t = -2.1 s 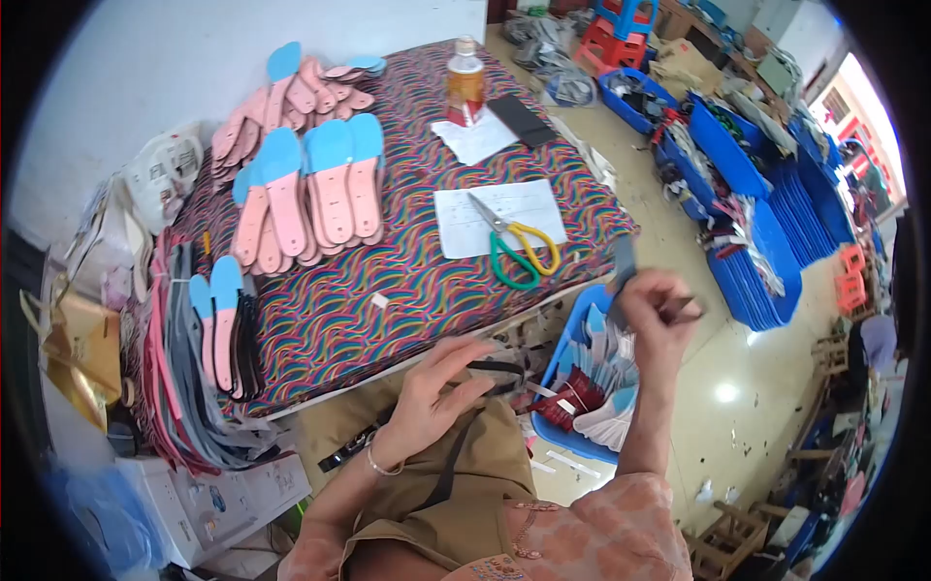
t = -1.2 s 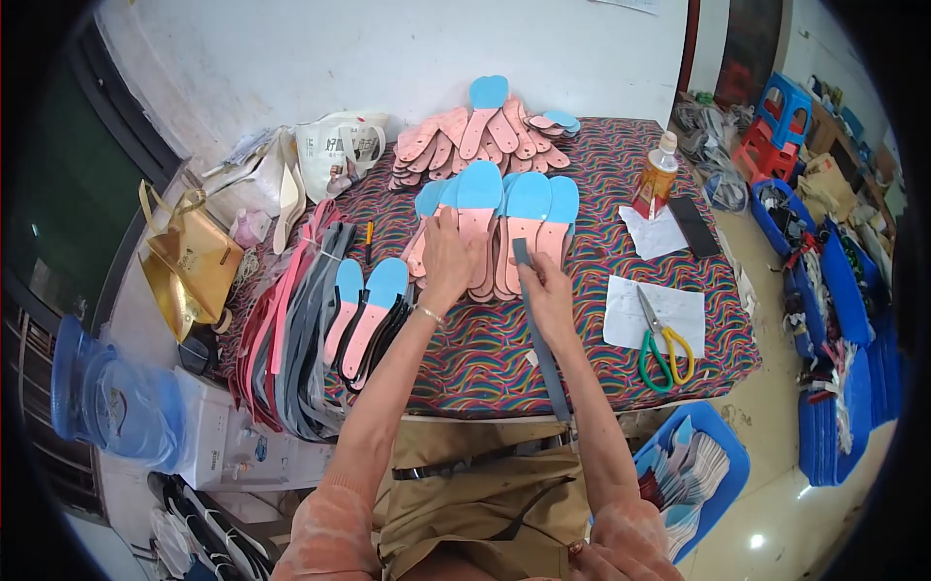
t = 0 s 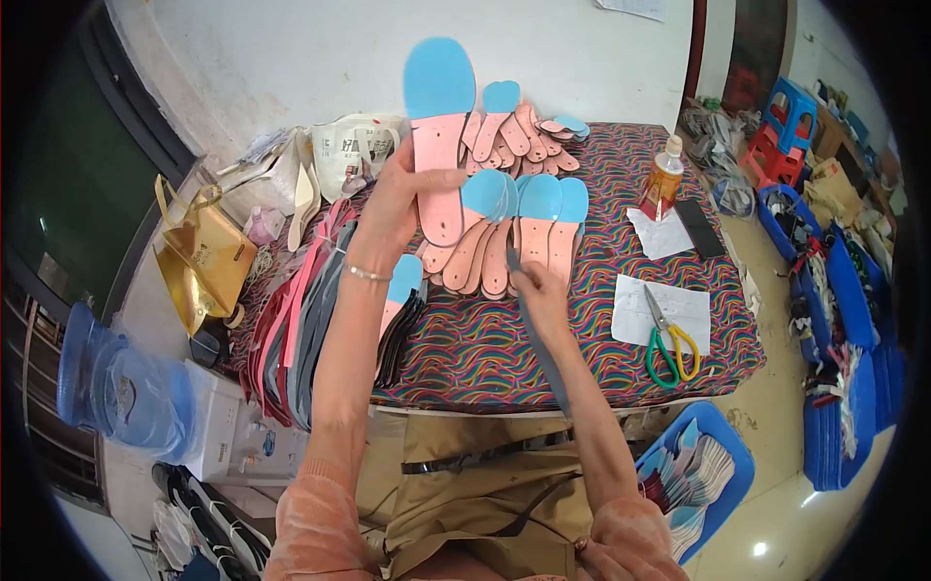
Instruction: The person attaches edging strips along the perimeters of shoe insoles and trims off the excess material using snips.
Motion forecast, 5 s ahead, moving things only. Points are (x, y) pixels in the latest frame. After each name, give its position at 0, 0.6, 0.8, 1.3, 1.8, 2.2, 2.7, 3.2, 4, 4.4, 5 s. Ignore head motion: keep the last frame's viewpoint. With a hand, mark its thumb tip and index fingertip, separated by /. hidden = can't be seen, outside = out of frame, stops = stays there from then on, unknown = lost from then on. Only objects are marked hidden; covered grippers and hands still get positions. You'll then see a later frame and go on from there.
pink and blue insole: (439, 141) (504, 411) (504, 415) (502, 411) (508, 398) (510, 398) (523, 370) (493, 356) (529, 392) (456, 350) (436, 377)
black and gray edging strip: (545, 360) (552, 405) (544, 409) (535, 415) (531, 412) (535, 406) (543, 380) (516, 380) (526, 458) (502, 415) (486, 400)
small metal thread snips: hidden (591, 409) (581, 415) (573, 422) (564, 431) (558, 436) hidden hidden (562, 398) hidden hidden
left hand: (460, 176)/(458, 140) (509, 405)/(514, 395) (509, 408)/(514, 398) (508, 405)/(510, 393) (511, 384)/(518, 376) (513, 386)/(525, 372) (523, 387)/(535, 380) (495, 363)/(517, 381) (541, 428)/(544, 415) (481, 360)/(489, 363) (484, 393)/(500, 397)
right hand: (517, 282)/(517, 269) (553, 406)/(552, 390) (544, 410)/(545, 385) (544, 411)/(540, 391) (540, 388)/(541, 381) (530, 426)/(525, 428) (532, 396)/(530, 393) (529, 441)/(533, 427) (527, 408)/(526, 399) (522, 456)/(520, 437) (520, 433)/(523, 426)

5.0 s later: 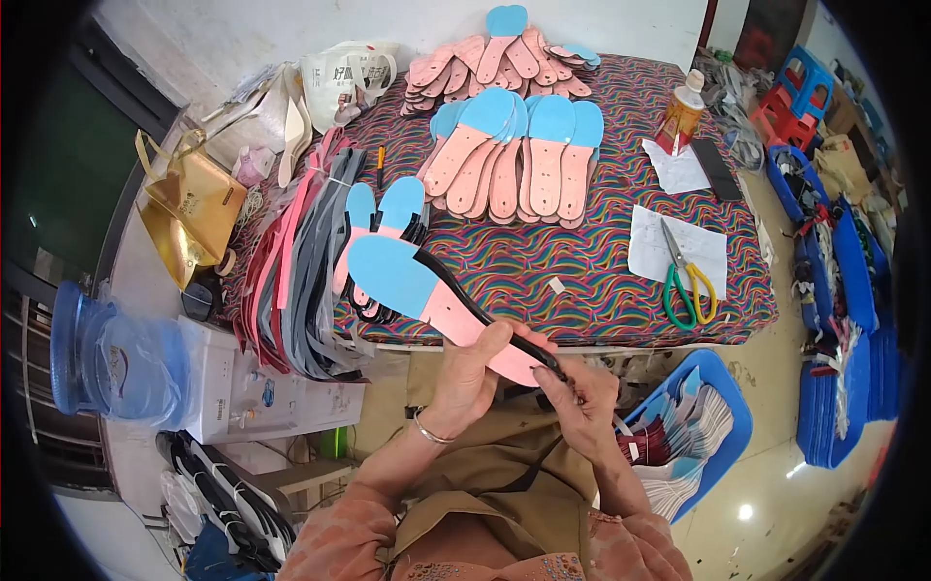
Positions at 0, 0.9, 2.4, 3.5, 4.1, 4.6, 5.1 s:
pink and blue insole: (444, 308) (434, 343) (511, 365) (497, 341) (447, 312) (480, 319) (494, 336)
black and gray edging strip: (502, 334) (528, 385) (455, 260) (488, 251) (394, 224) (413, 262) (423, 272)
small metal thread snips: hidden hidden (613, 386) hidden hidden (562, 356) hidden
left hand: (500, 325)/(517, 330) (492, 373)/(493, 358) (493, 296)/(505, 288) (524, 342)/(537, 331) (470, 288)/(479, 289) (475, 273)/(490, 282) (486, 286)/(508, 300)
right hand: (540, 372)/(543, 365) (592, 368)/(576, 350) (559, 378)/(560, 355) (540, 370)/(541, 344) (545, 372)/(540, 360) (568, 344)/(561, 334) (556, 340)/(554, 337)

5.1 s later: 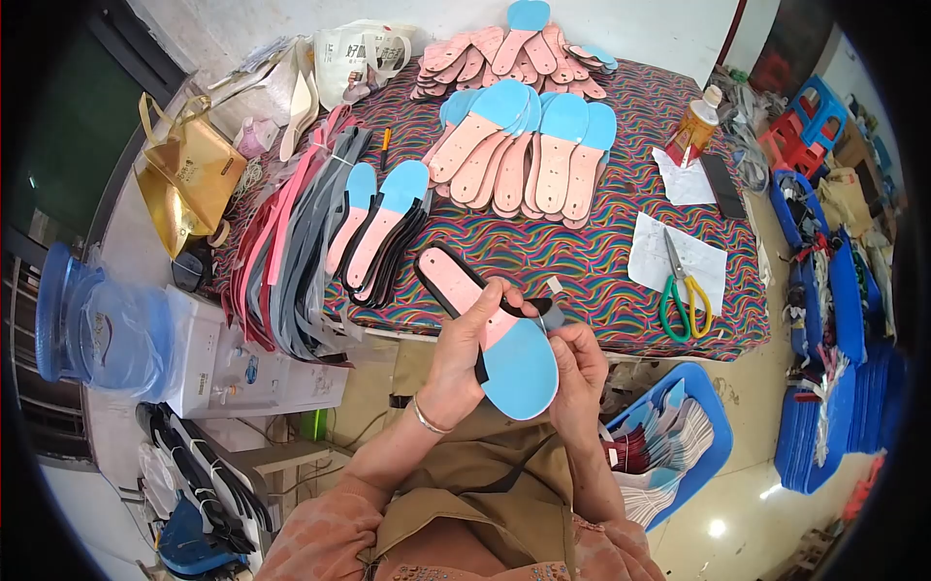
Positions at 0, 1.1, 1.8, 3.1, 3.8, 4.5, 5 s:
pink and blue insole: (492, 331) (530, 369) (530, 398) (521, 374) (495, 363) (382, 220) (382, 220)
black and gray edging strip: (423, 259) (540, 277) (567, 330) (545, 366) (525, 372) (370, 267) (370, 267)
small metal thread snips: hidden (611, 353) hidden (597, 318) (557, 406) (764, 477) (798, 523)
left hand: (488, 280)/(509, 295) (574, 393)/(583, 374) (559, 416)/(566, 413) (530, 322)/(561, 362) (441, 303)/(484, 342) (387, 280)/(377, 265) (442, 412)/(446, 413)
right hand: (554, 341)/(552, 338) (573, 345)/(574, 350) (566, 338)/(581, 351) (560, 305)/(565, 335) (539, 390)/(562, 379) (742, 539)/(694, 550) (786, 498)/(762, 509)

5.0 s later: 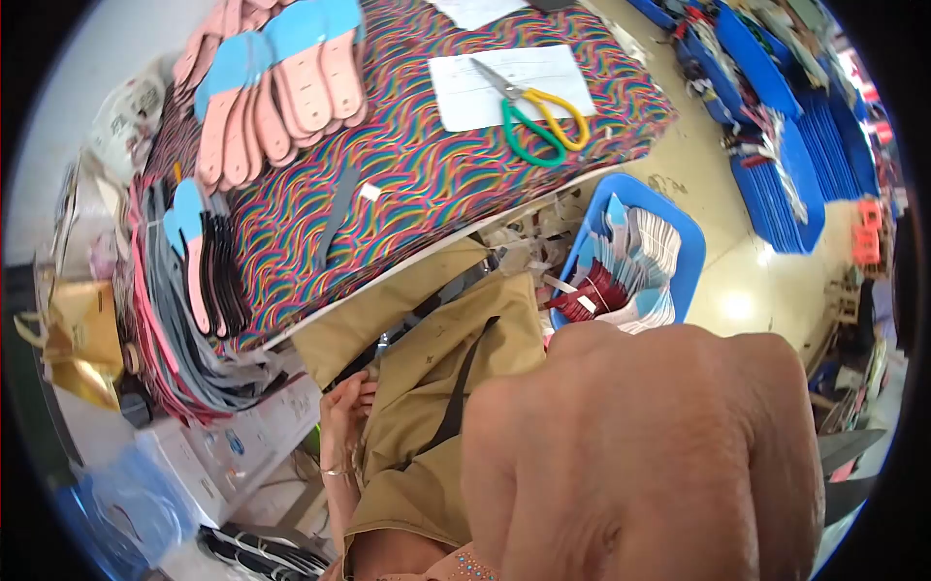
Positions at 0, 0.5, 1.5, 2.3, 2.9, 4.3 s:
small metal thread snips: (844, 472) (683, 382) (459, 268) (248, 370) (363, 255) (368, 270)
black and gray edging strip: hidden (369, 376) (325, 409) (226, 369) (265, 356) (304, 289)
left hand: (359, 382)/(368, 377) (336, 385)/(331, 368) (232, 461)/(226, 451) (255, 389)/(242, 361) (220, 402)/(223, 390) (247, 262)/(274, 228)
right hand: (813, 406)/(766, 443) (493, 317)/(451, 330) (423, 315)/(418, 304) (234, 387)/(234, 374) (345, 254)/(333, 239) (334, 291)/(336, 283)

